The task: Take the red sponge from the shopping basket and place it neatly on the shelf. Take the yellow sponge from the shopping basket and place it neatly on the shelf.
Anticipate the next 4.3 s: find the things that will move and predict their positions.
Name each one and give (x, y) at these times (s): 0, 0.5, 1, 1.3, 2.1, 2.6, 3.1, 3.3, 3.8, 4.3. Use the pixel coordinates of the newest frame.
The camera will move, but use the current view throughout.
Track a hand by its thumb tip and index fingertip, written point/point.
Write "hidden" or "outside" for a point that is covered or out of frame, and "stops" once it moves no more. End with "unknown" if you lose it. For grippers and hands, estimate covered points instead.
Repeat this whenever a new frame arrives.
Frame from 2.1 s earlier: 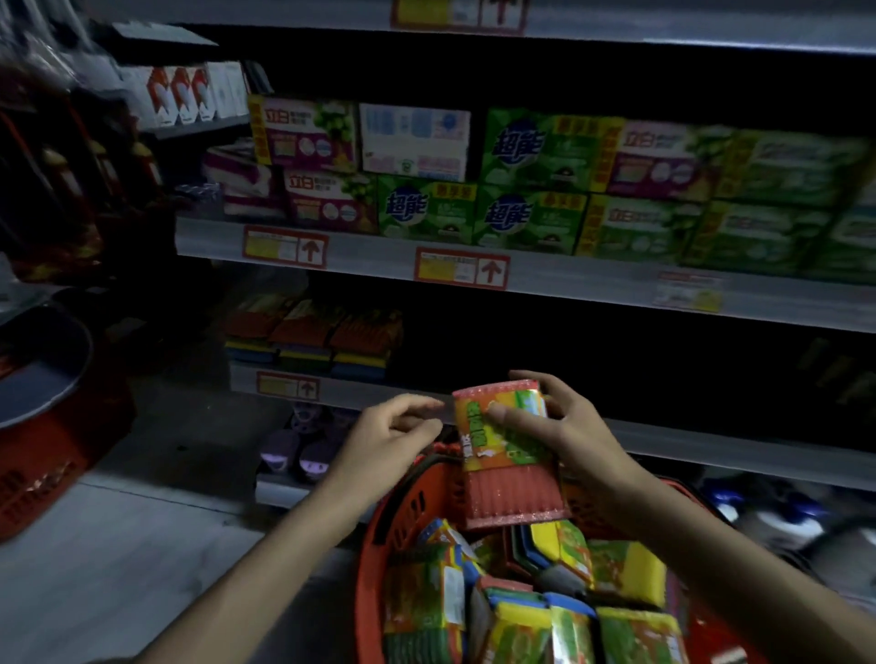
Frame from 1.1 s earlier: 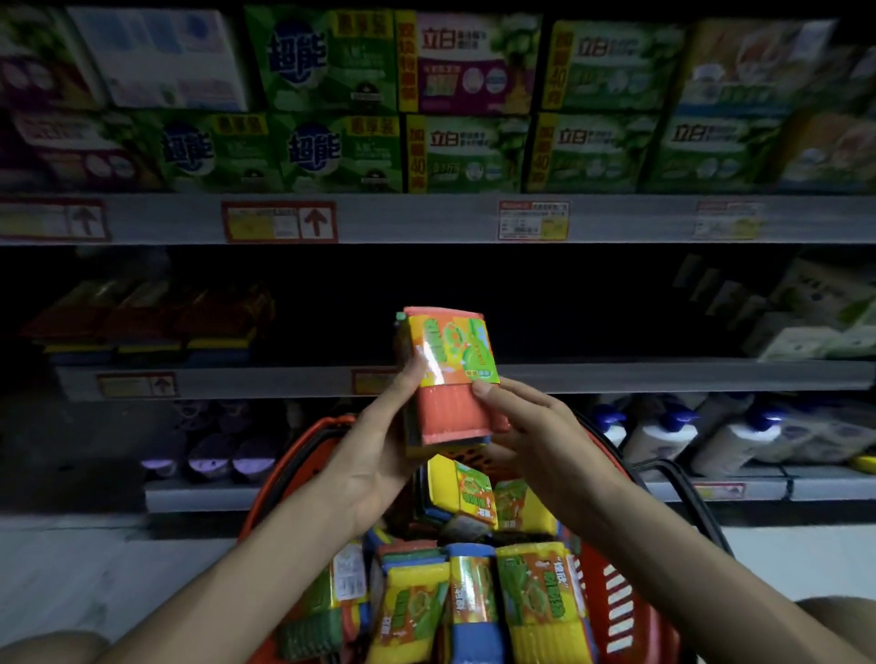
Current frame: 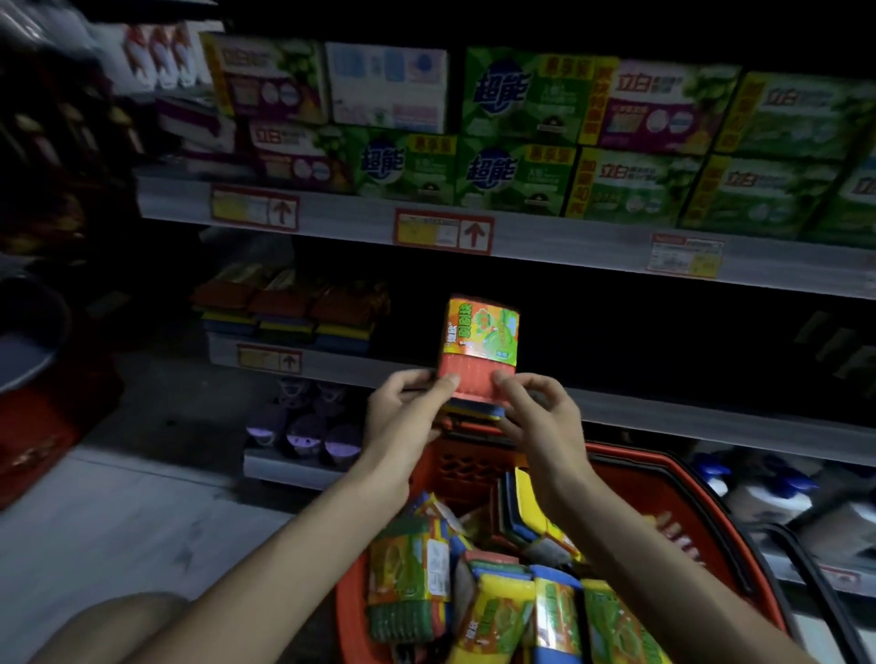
red sponge pack: (478, 353) (419, 311) (415, 312) (408, 316) stops
left hand: (455, 374)/(443, 373) (383, 322)/(371, 322) (375, 328)/(375, 329) (369, 337)/(355, 337) (335, 341)/(329, 350) (334, 343)/(331, 352) (335, 339)/(322, 349) (333, 340)/(323, 351) (362, 381)/(365, 380) (464, 454)/(476, 446)
right hand: (497, 373)/(502, 381) (413, 356)/(434, 327) (410, 350)/(419, 327) (419, 344)/(423, 326) (404, 351)/(397, 361) (405, 350)/(399, 359) (408, 355)/(398, 362) (407, 353)/(402, 362) (396, 364)/(393, 369) (511, 458)/(502, 462)

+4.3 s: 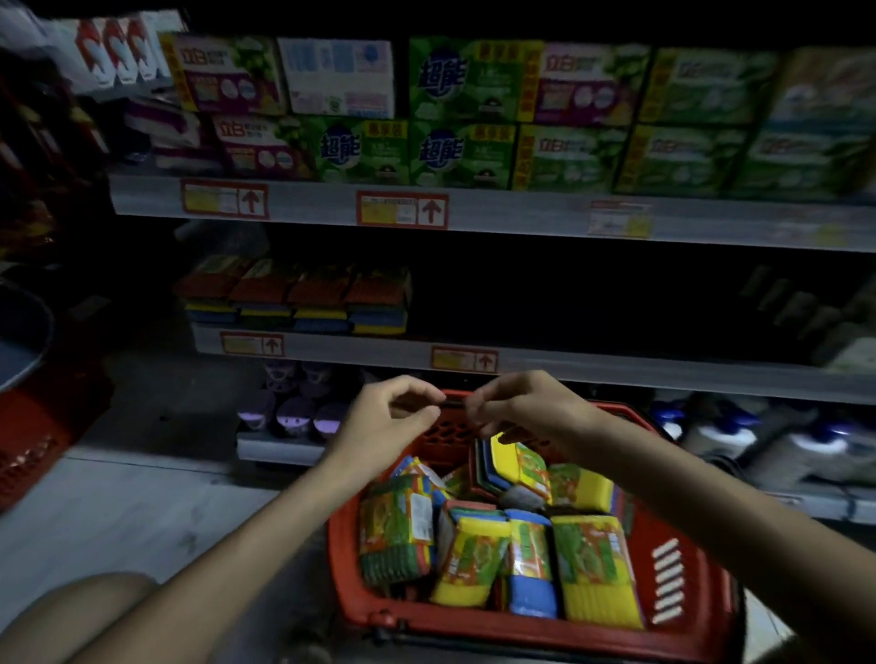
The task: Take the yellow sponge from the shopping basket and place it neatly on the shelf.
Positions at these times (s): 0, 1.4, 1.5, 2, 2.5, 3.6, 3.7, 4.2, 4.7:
yellow sponge pack: (511, 468) (512, 469) (515, 466) (499, 417) (506, 418) (559, 440) (558, 438) (509, 436) (504, 439)
yellow sponge pack: (595, 570) (599, 571) (601, 569) (590, 500) (573, 473) (616, 545) (616, 545) (614, 546) (601, 545)
left hand: (435, 409)/(444, 401) (516, 450)/(470, 449) (515, 453)/(486, 465) (501, 424)/(479, 417) (522, 444)/(504, 423) (565, 449)/(531, 425) (561, 447)/(539, 428) (525, 438)/(497, 434) (518, 442)/(490, 436)
right hand: (477, 410)/(469, 414) (579, 554)/(607, 519) (579, 557)/(608, 519) (582, 473)/(600, 444) (572, 410)/(559, 409) (572, 406)/(556, 416) (573, 402)/(554, 412) (607, 512)/(640, 545) (564, 520)/(604, 506)

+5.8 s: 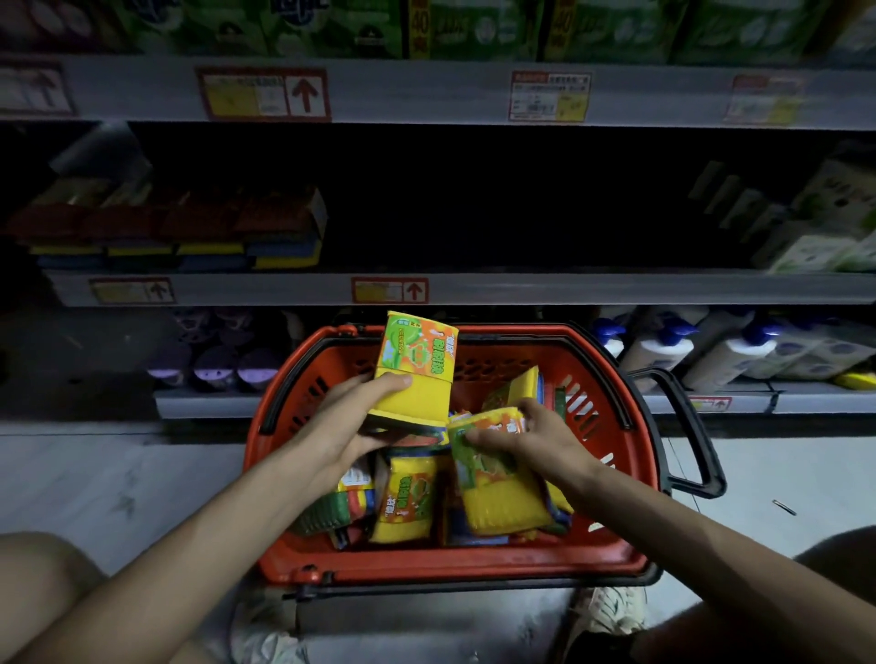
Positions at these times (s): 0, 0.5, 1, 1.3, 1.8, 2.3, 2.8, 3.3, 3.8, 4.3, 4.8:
yellow sponge pack: (413, 372) (396, 312) (375, 259) (380, 225) (372, 204) (344, 207) (340, 220) stops
yellow sponge pack: (497, 471) (475, 387) (399, 352) (389, 323) (367, 286) (352, 270) (369, 286) (363, 338) (355, 330) (350, 333) (364, 334)
left hand: (411, 381)/(408, 378) (374, 315)/(362, 324) (352, 262)/(344, 276) (350, 248)/(338, 244) (339, 232)/(336, 241) (320, 246)/(315, 261) (288, 269)/(294, 258) (280, 267)/(283, 269) (273, 263)/(274, 271) stops
right hand: (468, 437)/(493, 418) (460, 333)/(455, 313) (392, 325)/(390, 261) (379, 303)/(395, 223) (363, 264)/(379, 235) (350, 251)/(369, 239) (363, 261)/(381, 232) (373, 284)/(354, 291) (374, 272)/(384, 259) (365, 277)/(380, 253) (371, 275)/(387, 253)

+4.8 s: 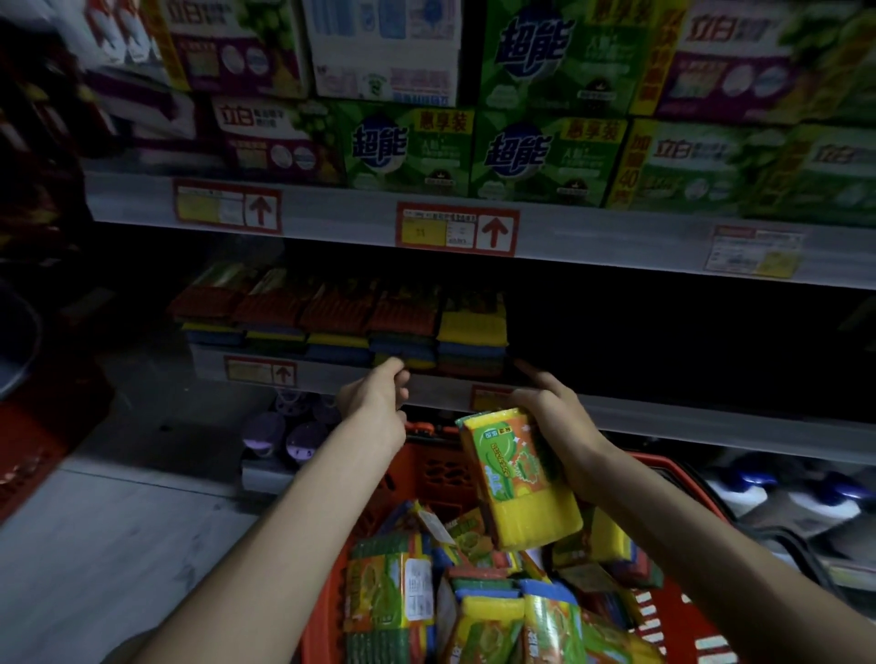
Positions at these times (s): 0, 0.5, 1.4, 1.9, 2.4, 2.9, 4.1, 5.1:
yellow sponge pack: (519, 478) (584, 506) (609, 404) (578, 353) (564, 324) (548, 337) (537, 340) (537, 340)
left hand: (401, 367)/(399, 375) (531, 415)/(533, 426) (655, 431)/(607, 399) (583, 378)/(546, 362) (548, 357)/(514, 344) (514, 378)/(502, 365) (467, 362)/(470, 366) (539, 474)/(551, 482)
right hand: (507, 394)/(517, 367) (591, 408)/(579, 407) (665, 431)/(635, 417) (617, 372)/(615, 358) (587, 378)/(598, 343) (594, 371)/(601, 356) (547, 374)/(540, 378) (639, 530)/(647, 509)

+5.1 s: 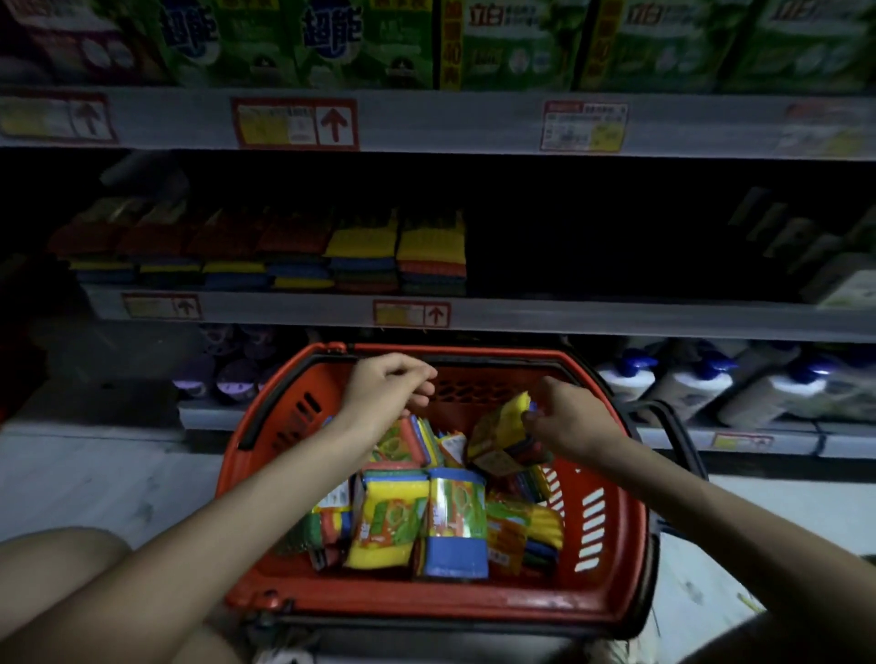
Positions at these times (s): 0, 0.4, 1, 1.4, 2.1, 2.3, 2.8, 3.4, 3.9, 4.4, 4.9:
yellow sponge pack: (387, 519) (387, 519) (388, 522) (399, 469) (453, 380) (454, 379) (463, 378) (445, 353) (418, 385) (423, 361) (440, 362)
yellow sponge pack: (508, 435) (502, 438) (496, 457) (518, 498) (536, 472) (536, 472) (536, 472) (536, 472) (520, 459) (456, 451) (483, 476)
left hand: (421, 369)/(434, 376) (448, 449)/(440, 451) (410, 520)/(410, 457) (417, 455)/(420, 411) (427, 349)/(436, 329) (464, 380)/(440, 321) (467, 370)/(449, 321) (457, 366)/(440, 360) (433, 388)/(420, 390) (401, 355)/(432, 394) (431, 369)/(447, 389)
right hand: (525, 414)/(537, 397) (495, 441)/(527, 405) (476, 446)/(505, 416) (492, 471)/(530, 431) (488, 379)/(489, 364) (490, 389)/(495, 353) (487, 387)/(494, 360) (520, 371)/(529, 376) (506, 473)/(543, 432) (483, 474)/(465, 430) (476, 483)/(499, 420)

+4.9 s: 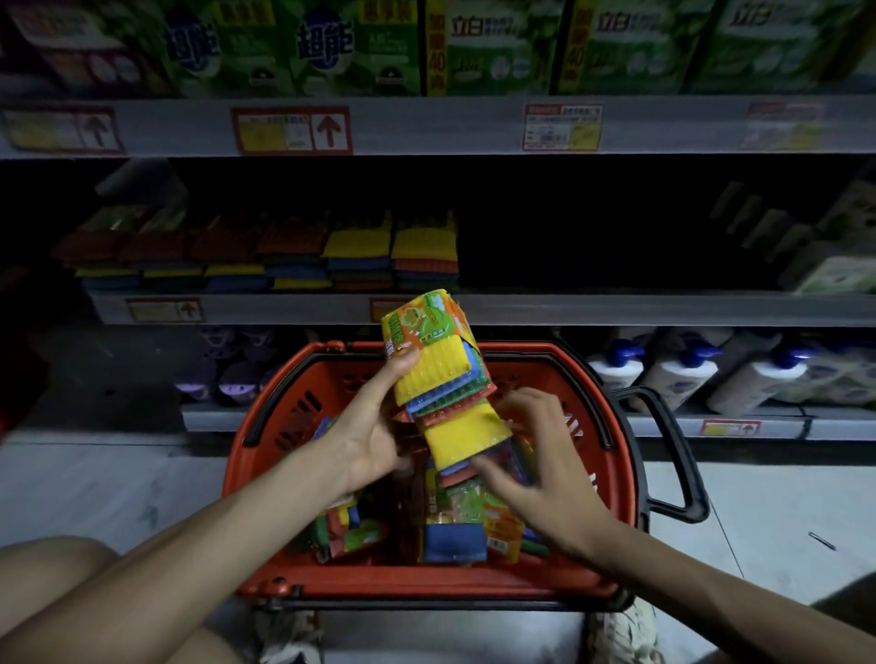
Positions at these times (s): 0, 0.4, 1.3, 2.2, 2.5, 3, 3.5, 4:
yellow sponge pack: (435, 353) (480, 348) (509, 300) (533, 234) (528, 227) (521, 220) (507, 232) (494, 235)
yellow sponge pack: (472, 438) (521, 447) (644, 344) (635, 281) (602, 282) (571, 281) (568, 257) (555, 266)
left hand: (427, 358)/(443, 379) (475, 363)/(482, 373) (505, 310)/(507, 317) (523, 252)/(517, 257) (512, 255)/(493, 256) (481, 265)/(475, 252) (480, 281)/(472, 257) (467, 283)/(462, 273)
right hand: (471, 462)/(492, 405) (509, 449)/(518, 386) (609, 323)/(616, 315) (556, 329)/(557, 257) (533, 318)/(549, 255) (522, 297)/(550, 250) (513, 292)/(534, 260) (512, 290)/(523, 274)

